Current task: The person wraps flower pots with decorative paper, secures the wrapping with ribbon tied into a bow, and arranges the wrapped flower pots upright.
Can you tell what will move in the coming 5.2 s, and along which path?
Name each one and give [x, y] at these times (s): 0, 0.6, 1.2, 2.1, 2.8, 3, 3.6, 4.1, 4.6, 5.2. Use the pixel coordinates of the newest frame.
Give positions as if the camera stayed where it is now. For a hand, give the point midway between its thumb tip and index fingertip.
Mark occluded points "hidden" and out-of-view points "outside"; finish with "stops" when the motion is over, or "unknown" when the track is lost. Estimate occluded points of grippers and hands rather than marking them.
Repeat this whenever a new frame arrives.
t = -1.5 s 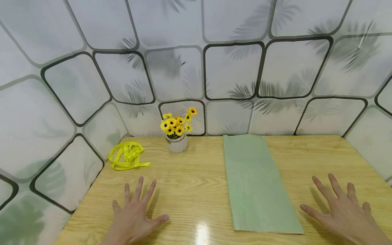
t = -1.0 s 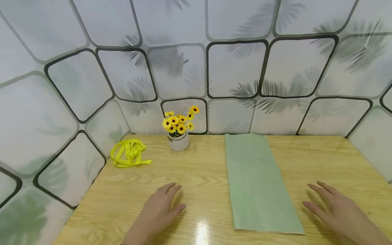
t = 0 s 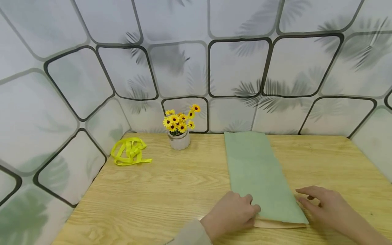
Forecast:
left hand: [251, 214] [248, 206] [247, 185] [228, 177] [219, 185] [217, 193] [208, 211] [216, 207] [219, 209] [219, 208]
right hand: [296, 196] [292, 206] [285, 213] [294, 221] [309, 222] [310, 221] [312, 219] [310, 216] [309, 213] [308, 212]

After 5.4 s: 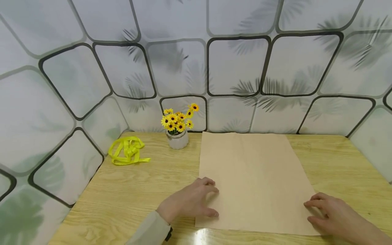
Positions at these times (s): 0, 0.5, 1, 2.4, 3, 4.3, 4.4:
white pot of yellow flowers: [178, 132] [178, 132] [178, 131] [177, 132] [175, 132] [199, 140] [203, 142]
left hand: [218, 203] [197, 162] [176, 141] [177, 133] [175, 133] [200, 145] [203, 148]
right hand: [306, 212] [305, 211] [307, 215] [303, 215] [299, 212] [243, 172] [238, 170]

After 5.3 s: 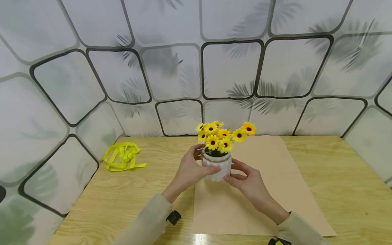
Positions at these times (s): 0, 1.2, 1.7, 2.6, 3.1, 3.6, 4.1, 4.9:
white pot of yellow flowers: [217, 154] [255, 153] [274, 155] [286, 157] [290, 160] [294, 161] [295, 164] [291, 166]
left hand: [212, 156] [238, 158] [254, 158] [263, 158] [266, 157] [273, 157] stops
right hand: [227, 167] [252, 170] [272, 168] [283, 169] [285, 169] [286, 172] [298, 167] [288, 164]

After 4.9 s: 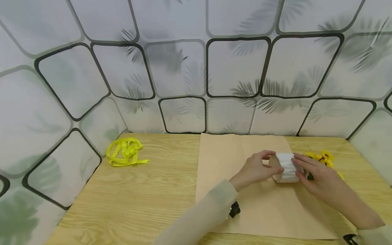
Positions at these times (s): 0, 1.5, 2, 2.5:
green and tan wrapping paper: [251, 180] [252, 181] [248, 181] [229, 176]
white pot of yellow flowers: [295, 167] [296, 168] [291, 167] [268, 164]
left hand: [277, 161] [202, 167] [198, 167] [180, 162]
right hand: [291, 166] [291, 169] [288, 168] [268, 165]

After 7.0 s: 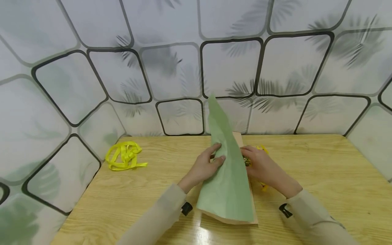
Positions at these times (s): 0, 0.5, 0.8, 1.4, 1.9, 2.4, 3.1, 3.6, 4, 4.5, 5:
green and tan wrapping paper: [228, 171] [224, 175] [224, 174] [228, 173] [241, 165] [244, 166] [244, 162] [231, 150] [227, 151] stops
white pot of yellow flowers: [247, 162] [239, 163] [239, 163] [239, 163] hidden hidden hidden hidden hidden hidden hidden
left hand: [223, 149] [222, 149] [222, 150] [223, 150] [223, 151] [223, 153] [223, 155] [218, 162] [218, 166] [209, 169] [208, 169]
right hand: [235, 159] [237, 148] [232, 154] [237, 157] [270, 163] [267, 167] [247, 177] [244, 179] [251, 172] [256, 173] [223, 162]

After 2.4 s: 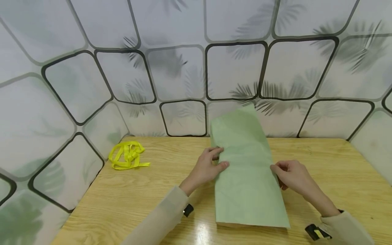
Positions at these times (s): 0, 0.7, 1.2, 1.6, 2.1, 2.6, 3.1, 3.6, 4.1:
green and tan wrapping paper: [246, 168] [247, 164] [234, 151] [230, 152] stops
left hand: [226, 154] [226, 156] [221, 164] [221, 167] [212, 170] [211, 170] [183, 158] [183, 165] [183, 164]
right hand: [270, 170] [250, 179] [247, 180] [254, 174] [259, 175] [226, 164] [223, 165] [221, 163] [218, 158]

